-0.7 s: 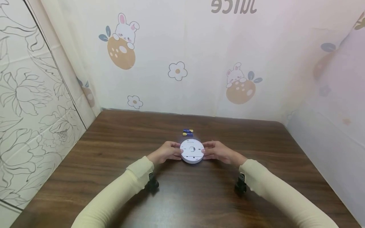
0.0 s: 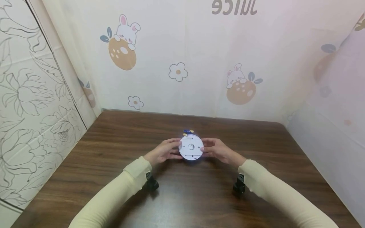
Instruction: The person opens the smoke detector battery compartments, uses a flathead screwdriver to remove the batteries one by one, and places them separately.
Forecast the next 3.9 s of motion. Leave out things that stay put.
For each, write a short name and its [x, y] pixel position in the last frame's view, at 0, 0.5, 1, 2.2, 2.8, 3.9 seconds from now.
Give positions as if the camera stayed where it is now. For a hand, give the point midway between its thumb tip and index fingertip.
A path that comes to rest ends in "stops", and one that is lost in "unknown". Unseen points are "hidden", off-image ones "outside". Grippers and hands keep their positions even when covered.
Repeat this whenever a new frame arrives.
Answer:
left hand: [187, 142] [187, 139] [188, 139] [188, 145] [189, 150] [189, 152]
right hand: [205, 145] [206, 140] [205, 140] [202, 145] [201, 149] [200, 151]

